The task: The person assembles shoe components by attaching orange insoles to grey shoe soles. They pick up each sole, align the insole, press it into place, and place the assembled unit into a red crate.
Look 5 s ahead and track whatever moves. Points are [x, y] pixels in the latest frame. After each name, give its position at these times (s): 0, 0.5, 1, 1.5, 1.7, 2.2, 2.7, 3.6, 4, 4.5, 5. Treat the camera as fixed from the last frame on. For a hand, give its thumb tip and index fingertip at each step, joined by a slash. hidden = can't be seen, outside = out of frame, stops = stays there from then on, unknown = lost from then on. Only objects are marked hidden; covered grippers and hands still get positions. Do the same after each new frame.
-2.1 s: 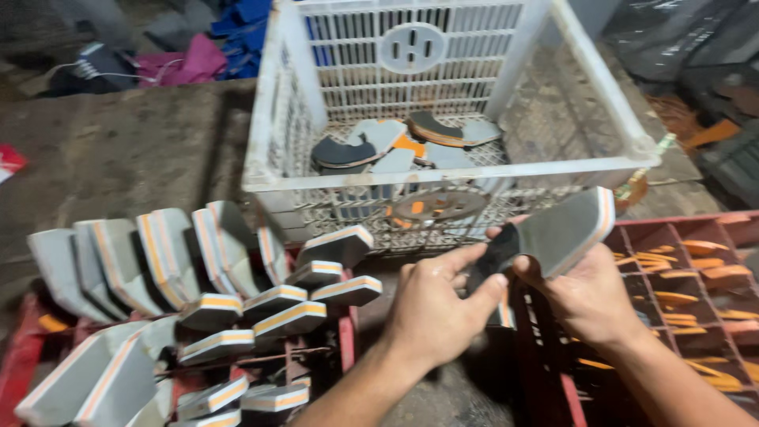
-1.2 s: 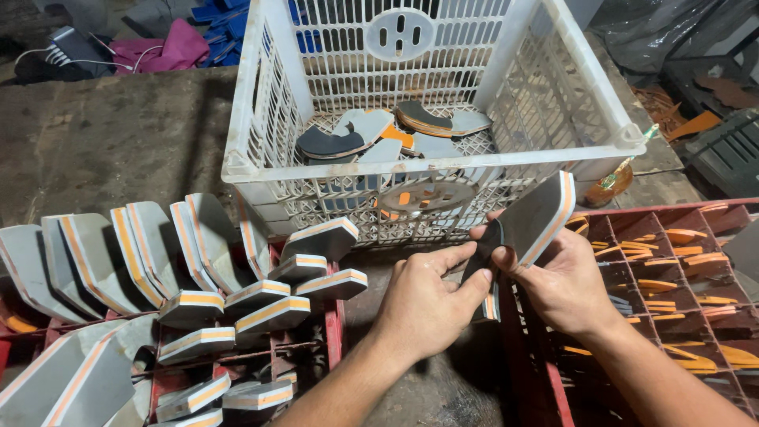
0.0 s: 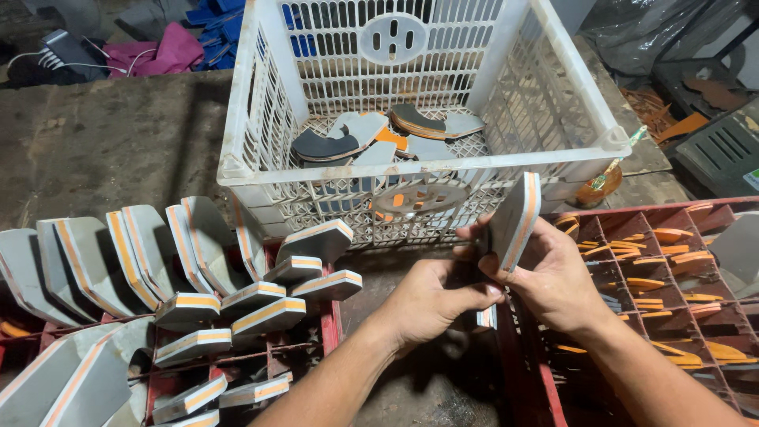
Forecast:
grey layered sole piece with black curved pad: [504, 241] [492, 243] [484, 237] [490, 257] [554, 304] [595, 289] [552, 300] [553, 305] [541, 314] [506, 261] [515, 252]
left hand: [492, 293]/[498, 282] [486, 297]/[495, 278] [482, 284]/[490, 285] [489, 314]/[498, 314] [558, 385]/[548, 357] [576, 408]/[532, 387] [551, 366]/[543, 371] [555, 383]/[561, 387] [560, 400]/[532, 395] [537, 334]/[531, 319] [517, 333]/[508, 266]
right hand: [486, 263]/[482, 225] [478, 302]/[474, 207] [468, 331]/[467, 211] [650, 329]/[484, 220] [642, 200]/[545, 282] [697, 148]/[593, 287] [593, 190]/[541, 293] [588, 197]/[546, 301] [599, 192]/[540, 312] [593, 184]/[480, 223] [478, 289]/[468, 251]

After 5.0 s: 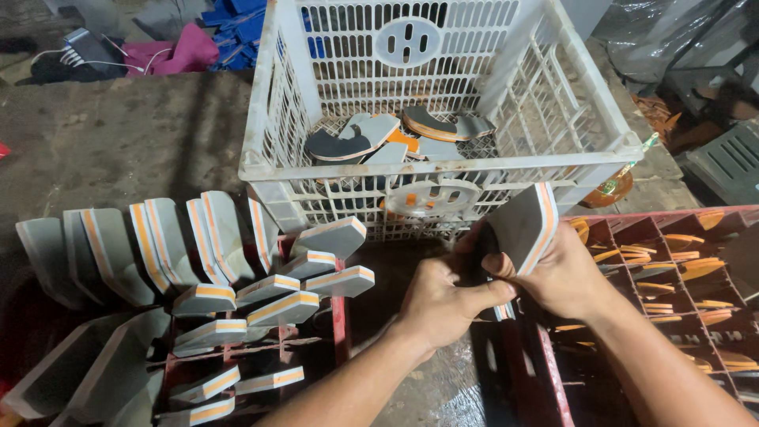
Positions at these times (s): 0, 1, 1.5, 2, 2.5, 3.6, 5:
grey layered sole piece with black curved pad: [512, 243] [532, 226] [550, 242] [552, 327] [622, 82] [454, 129] [454, 129]
grey layered sole piece with orange stripe: [269, 382] [269, 382] [269, 382] [269, 382] [269, 382] [269, 382] [324, 338]
left hand: [508, 291]/[504, 250] [503, 281]/[507, 266] [492, 294]/[518, 315] [533, 338]/[534, 307] [537, 327]/[522, 341] [499, 362]/[478, 349] [493, 321]/[505, 328]
right hand: [484, 264]/[478, 240] [517, 218]/[497, 211] [587, 271]/[507, 213] [619, 253]/[532, 314] [702, 7]/[660, 48] [647, 339]/[654, 320] [389, 325]/[376, 308]

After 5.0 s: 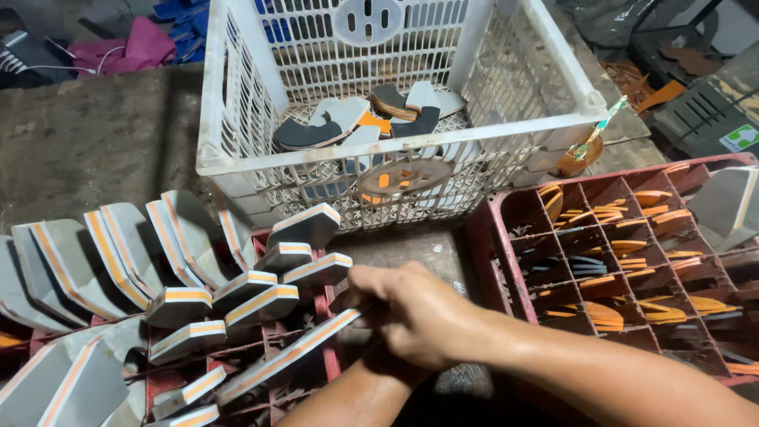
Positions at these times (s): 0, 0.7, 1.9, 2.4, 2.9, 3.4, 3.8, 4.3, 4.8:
grey layered sole piece with orange stripe: [311, 342] [560, 267] [468, 222] [474, 224] [472, 221] [461, 216] stops
curved orange and black insole pad: hidden hidden hidden hidden [578, 246] [500, 235] [484, 246] [482, 248] [478, 249]
left hand: [486, 305]/[498, 311] [525, 306]/[516, 252] [480, 246]/[484, 223] [485, 248]/[487, 221] [484, 247]/[491, 213] [468, 235]/[489, 253] [470, 238]/[480, 216] [474, 240]/[489, 218] [478, 243]/[488, 219]
right hand: [379, 320]/[363, 304] [627, 266]/[621, 237] [661, 419]/[616, 357] [643, 368]/[621, 335] [587, 189]/[591, 184] [495, 228]/[492, 189] [484, 237]/[481, 197] stops

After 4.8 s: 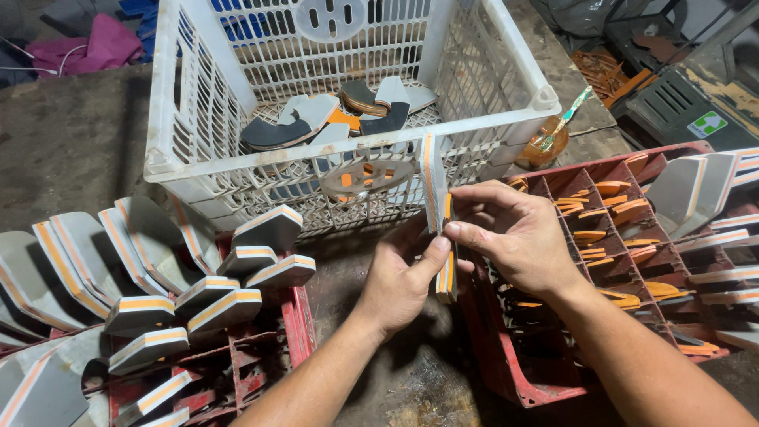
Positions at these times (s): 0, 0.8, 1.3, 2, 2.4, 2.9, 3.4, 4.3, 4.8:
grey layered sole piece with orange stripe: [435, 211] [421, 207] [423, 208] [439, 202] [472, 221] [465, 196] [494, 181] [483, 188] [483, 194]
curved orange and black insole pad: [449, 243] [445, 242] [445, 245] [452, 231] [465, 236] [482, 241] [496, 232] [482, 233] [481, 228]
left hand: [448, 237]/[459, 213] [444, 235]/[450, 210] [445, 239]/[449, 208] [456, 253]/[451, 193] [467, 275]/[447, 187] [459, 260]/[471, 230] [493, 300]/[477, 241] [470, 264]/[468, 250] [468, 270]/[453, 272]
right hand: [456, 230]/[450, 195] [444, 312]/[437, 184] [443, 312]/[439, 188] [453, 300]/[445, 203] [465, 237]/[455, 201] [492, 220]/[494, 206] [520, 231]/[524, 212] [499, 221]/[489, 186] [477, 221]/[474, 175]

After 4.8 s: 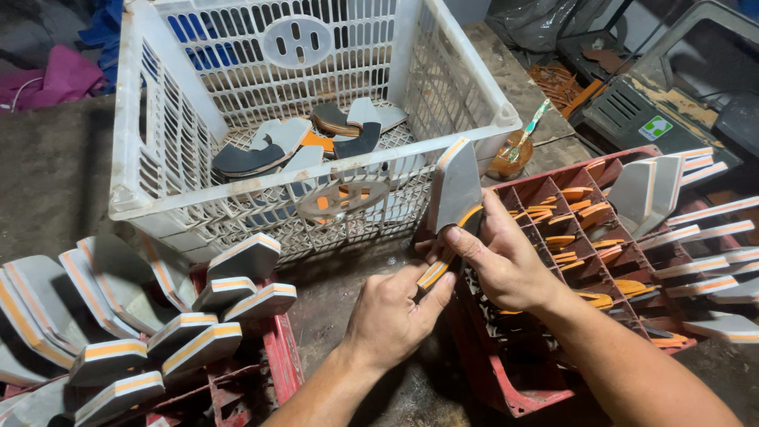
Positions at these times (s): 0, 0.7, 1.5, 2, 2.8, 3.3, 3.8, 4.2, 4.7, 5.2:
grey layered sole piece with orange stripe: [455, 208] [456, 210] [452, 220] [452, 203] [471, 183] [458, 189] [491, 215] [450, 224] [455, 232] [445, 231]
curved orange and black insole pad: [457, 241] [464, 254] [453, 268] [449, 249] [454, 233] [454, 239] [448, 271] hidden hidden hidden
left hand: [448, 282]/[434, 286] [454, 290]/[445, 290] [459, 309]/[442, 255] [439, 290]/[429, 235] [445, 268]/[434, 246] [441, 274]/[434, 287] [437, 268]/[435, 250] [442, 274]/[437, 269] [445, 282]/[444, 277] [441, 277]/[436, 272]
right hand: [452, 234]/[446, 190] [471, 236]/[458, 210] [470, 268]/[479, 245] [681, 201]/[684, 134] [479, 214]/[458, 194] [475, 205]/[447, 203] [462, 229]/[445, 176] [436, 241]/[421, 214] [441, 248]/[430, 223] [433, 249]/[421, 212]

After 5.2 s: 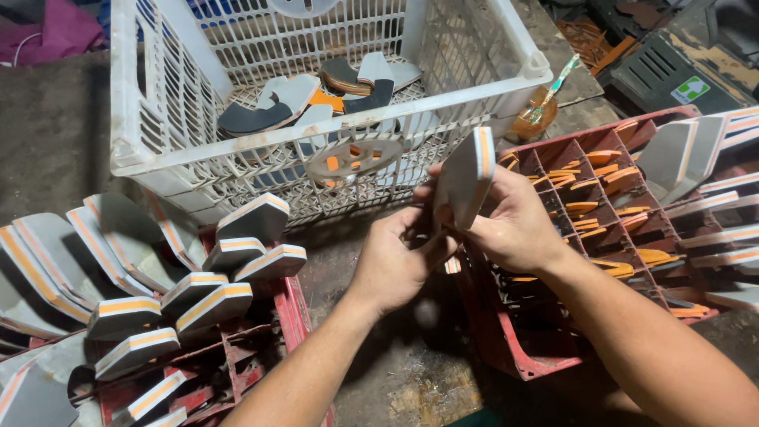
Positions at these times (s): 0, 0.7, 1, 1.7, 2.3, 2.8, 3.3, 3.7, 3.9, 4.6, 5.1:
grey layered sole piece with orange stripe: [460, 192] [439, 214] [444, 199] [442, 204] [448, 197] [488, 164] [472, 189] [477, 169] [473, 174] [466, 178] [466, 179]
curved orange and black insole pad: hidden hidden hidden [602, 261] [413, 197] [418, 205] [415, 196] [422, 191] [428, 207] [436, 211] [437, 213]
left hand: [455, 240]/[449, 235] [460, 260]/[470, 243] [457, 246]/[458, 221] [455, 234]/[473, 228] [455, 234]/[460, 214] [429, 225]/[419, 168] [416, 215]/[403, 185] [417, 212]/[409, 169] [428, 214]/[414, 184] [436, 223]/[419, 189] [437, 221]/[422, 190]
right hand: [447, 211]/[435, 172] [528, 200]/[536, 134] [633, 324]/[620, 297] [660, 256]/[633, 217] [461, 216]/[435, 196] [466, 180]/[451, 151] [443, 211]/[424, 181] [452, 195]/[441, 161] [450, 192]/[438, 168] [446, 206]/[438, 194] [445, 206]/[438, 192]

